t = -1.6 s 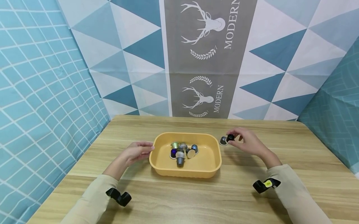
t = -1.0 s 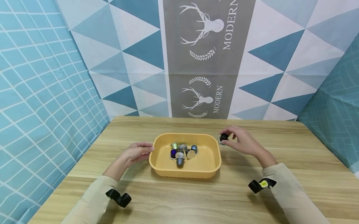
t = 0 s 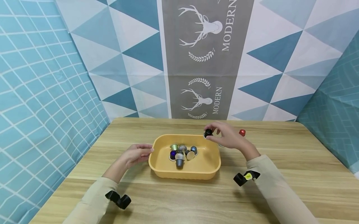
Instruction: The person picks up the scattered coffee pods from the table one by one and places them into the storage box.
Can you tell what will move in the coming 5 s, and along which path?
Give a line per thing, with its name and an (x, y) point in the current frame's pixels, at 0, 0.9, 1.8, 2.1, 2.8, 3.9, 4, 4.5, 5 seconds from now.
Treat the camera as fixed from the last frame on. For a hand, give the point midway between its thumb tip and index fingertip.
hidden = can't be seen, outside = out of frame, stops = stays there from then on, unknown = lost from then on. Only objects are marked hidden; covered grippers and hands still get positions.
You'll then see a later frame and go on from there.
black coffee pod: (208, 133) (192, 137) (184, 148) (184, 149) (188, 147) stops
right hand: (203, 135) (187, 139) (179, 151) (181, 151) (187, 144) (212, 136) (214, 136) (218, 138) (218, 140)

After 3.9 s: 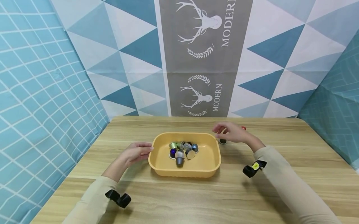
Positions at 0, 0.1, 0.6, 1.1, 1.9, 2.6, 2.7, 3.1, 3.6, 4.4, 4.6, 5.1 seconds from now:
dark gray coffee pod: (223, 141) (223, 141) (223, 141) (223, 139) (222, 139) (222, 136) (222, 135) (220, 134) (216, 133) (207, 128) (204, 128) (196, 129)
right hand: (212, 135) (214, 134) (218, 136) (219, 138) (218, 141) (218, 137) (217, 137) (215, 134) (211, 133) (201, 129) (198, 128) (190, 130)

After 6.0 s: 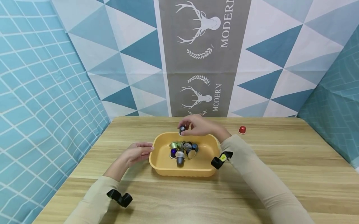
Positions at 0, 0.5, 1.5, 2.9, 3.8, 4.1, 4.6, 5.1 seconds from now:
dark gray coffee pod: (183, 130) (174, 137) (170, 154) (174, 160) stops
right hand: (176, 133) (168, 141) (167, 160) (181, 147) (206, 137) (213, 137) (227, 134) (233, 131)

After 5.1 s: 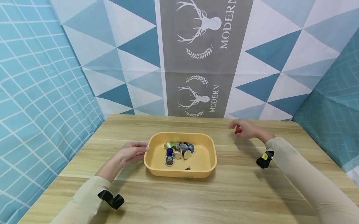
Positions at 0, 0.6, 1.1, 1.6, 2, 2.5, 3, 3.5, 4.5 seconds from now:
red coffee pod: (238, 131) (239, 130) (239, 130) (238, 131) (237, 131) (236, 133) (234, 133) (233, 131) (221, 129)
right hand: (230, 132) (232, 131) (233, 132) (234, 133) (234, 133) (233, 134) (230, 134) (230, 131) (217, 130)

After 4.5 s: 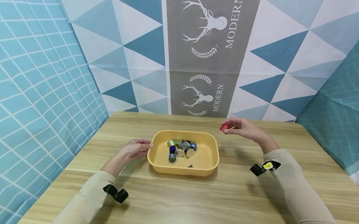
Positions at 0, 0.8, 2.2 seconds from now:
red coffee pod: (224, 128) (209, 133) (186, 138)
right hand: (221, 129) (205, 134) (182, 139)

